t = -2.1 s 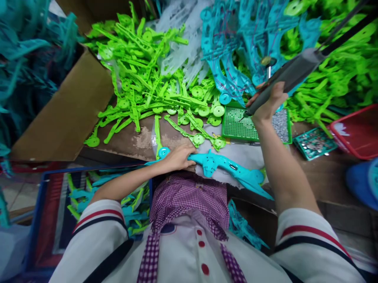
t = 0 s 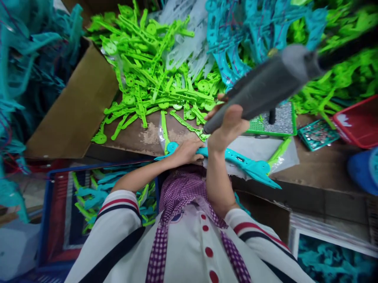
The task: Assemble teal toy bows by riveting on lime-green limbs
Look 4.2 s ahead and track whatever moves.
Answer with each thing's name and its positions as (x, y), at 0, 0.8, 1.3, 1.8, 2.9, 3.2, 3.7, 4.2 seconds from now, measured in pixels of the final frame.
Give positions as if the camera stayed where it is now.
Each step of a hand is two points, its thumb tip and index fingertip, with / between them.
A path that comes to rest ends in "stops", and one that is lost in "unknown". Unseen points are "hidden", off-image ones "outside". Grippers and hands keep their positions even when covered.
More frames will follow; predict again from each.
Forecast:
grey electric screwdriver: (263, 86) (215, 79) (192, 91) (186, 86) (206, 52) (215, 58) (197, 47) (197, 47)
teal toy bow with lime-green limbs: (227, 156) (220, 157) stops
small teal plastic cover: hidden hidden hidden (305, 153) (240, 156) stops
left hand: (202, 156)/(204, 149) (221, 126)/(218, 122) (205, 133)/(202, 127) (201, 131)/(197, 125) (212, 104)/(205, 101) (215, 107)/(209, 105) (205, 124)/(193, 109) (202, 158)/(203, 150)

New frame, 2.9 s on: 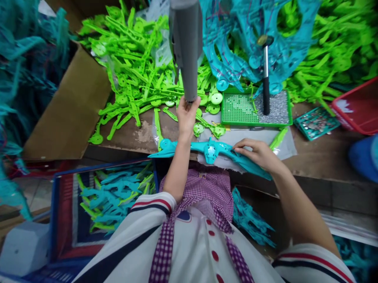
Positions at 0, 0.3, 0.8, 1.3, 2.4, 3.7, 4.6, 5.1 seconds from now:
grey electric screwdriver: (187, 43) (196, 49) (176, 39) (176, 39) (176, 39) (279, 59) (252, 143) (247, 150)
left hand: (199, 97)/(194, 95) (203, 100)/(199, 99) (194, 118)/(182, 104) (196, 153)/(197, 145) (197, 152)/(201, 144) (199, 151)/(202, 143) stops
right hand: (234, 149)/(233, 150) (232, 149)/(230, 151) (230, 148)/(230, 150) (230, 151)/(228, 144) (189, 84)/(196, 56) (258, 66)/(254, 73) (236, 156)/(226, 147) (227, 160)/(222, 149)

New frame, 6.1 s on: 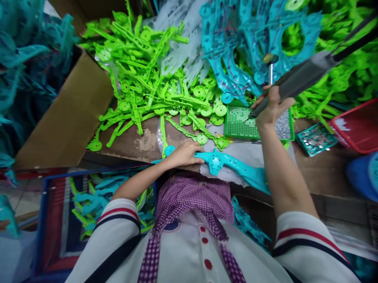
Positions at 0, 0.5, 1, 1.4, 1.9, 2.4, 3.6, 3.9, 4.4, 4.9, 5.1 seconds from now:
grey electric screwdriver: (294, 83) (303, 86) (328, 86) (311, 149) (283, 147) (301, 130) (331, 121) (338, 94) (313, 88) (345, 153) (327, 161)
right hand: (276, 86)/(264, 93) (289, 89)/(272, 94) (327, 84)/(294, 89) (281, 160)/(260, 149) (257, 154)/(248, 148) (278, 133)/(260, 125) (356, 114)/(306, 111) (321, 94)/(292, 101) (297, 94)/(280, 100) outside/(319, 129) (304, 171)/(272, 153)

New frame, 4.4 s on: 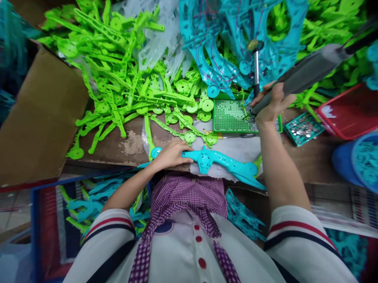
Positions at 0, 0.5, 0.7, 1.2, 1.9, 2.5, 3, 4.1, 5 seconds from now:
grey electric screwdriver: (298, 77) (328, 149) (309, 158) (291, 150) (281, 151) (258, 134) hidden (268, 67) (166, 128)
teal toy bow with lime-green limbs: (205, 160) (205, 159) (205, 159) (205, 160) (205, 160) (204, 160) (202, 162) (204, 160) (192, 158)
left hand: (193, 161)/(194, 152) (193, 160)/(194, 152) (193, 161)/(194, 152) (193, 161)/(194, 152) (195, 162)/(196, 153) (153, 148)/(153, 149) (158, 156)/(154, 149) (158, 153)/(153, 146) (160, 153)/(155, 144)
right hand: (282, 84)/(266, 90) (362, 147)/(302, 124) (287, 170)/(257, 151) (262, 157)/(245, 144) (254, 159)/(243, 145) (246, 134)/(246, 130) unknown

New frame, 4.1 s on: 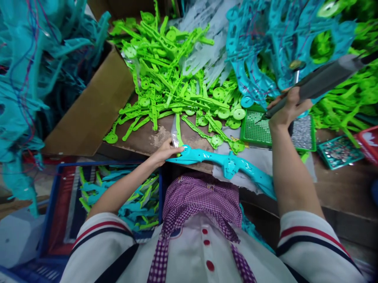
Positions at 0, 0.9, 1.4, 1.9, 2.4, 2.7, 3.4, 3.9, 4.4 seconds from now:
grey electric screwdriver: (313, 85) (231, 122) (204, 127) (207, 129) (307, 124) (317, 78) (304, 79) (244, 128) (187, 140)
teal toy bow with lime-green limbs: (230, 164) (219, 160) (221, 158) (224, 158) (227, 163) (229, 164) (231, 163) (225, 165) (224, 166)
left hand: (187, 150)/(180, 143) (188, 150)/(182, 142) (188, 150)/(182, 142) (187, 149)/(182, 141) (174, 160)/(173, 153) (176, 160)/(175, 156) (175, 155)/(172, 154) (175, 155)/(175, 152) (176, 155)/(176, 153)
right hand: (295, 85)/(287, 93) (208, 140)/(198, 130) (183, 142)/(182, 135) (192, 140)/(190, 134) (312, 107)/(283, 110) (300, 79)/(288, 87) (292, 79)/(281, 87) (246, 130)/(222, 122) (168, 156)/(166, 140)

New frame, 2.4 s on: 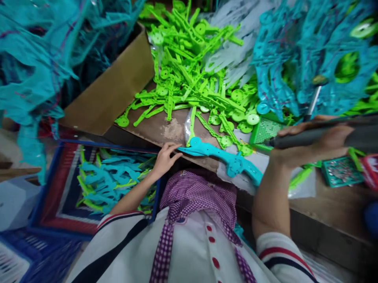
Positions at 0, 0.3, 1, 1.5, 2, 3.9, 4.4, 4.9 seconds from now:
grey electric screwdriver: (334, 135) (345, 94) (330, 93) (273, 129) (211, 133) hidden (218, 124) (206, 134)
left hand: (184, 153)/(183, 147) (186, 153)/(184, 150) (186, 148)/(182, 147) (186, 148)/(185, 146) (187, 148)/(186, 146) (185, 154)/(186, 151) stops
right hand: (343, 119)/(309, 119) (327, 93)/(312, 99) (318, 91)/(304, 98) (276, 130)/(248, 121) (189, 145)/(185, 131) unknown

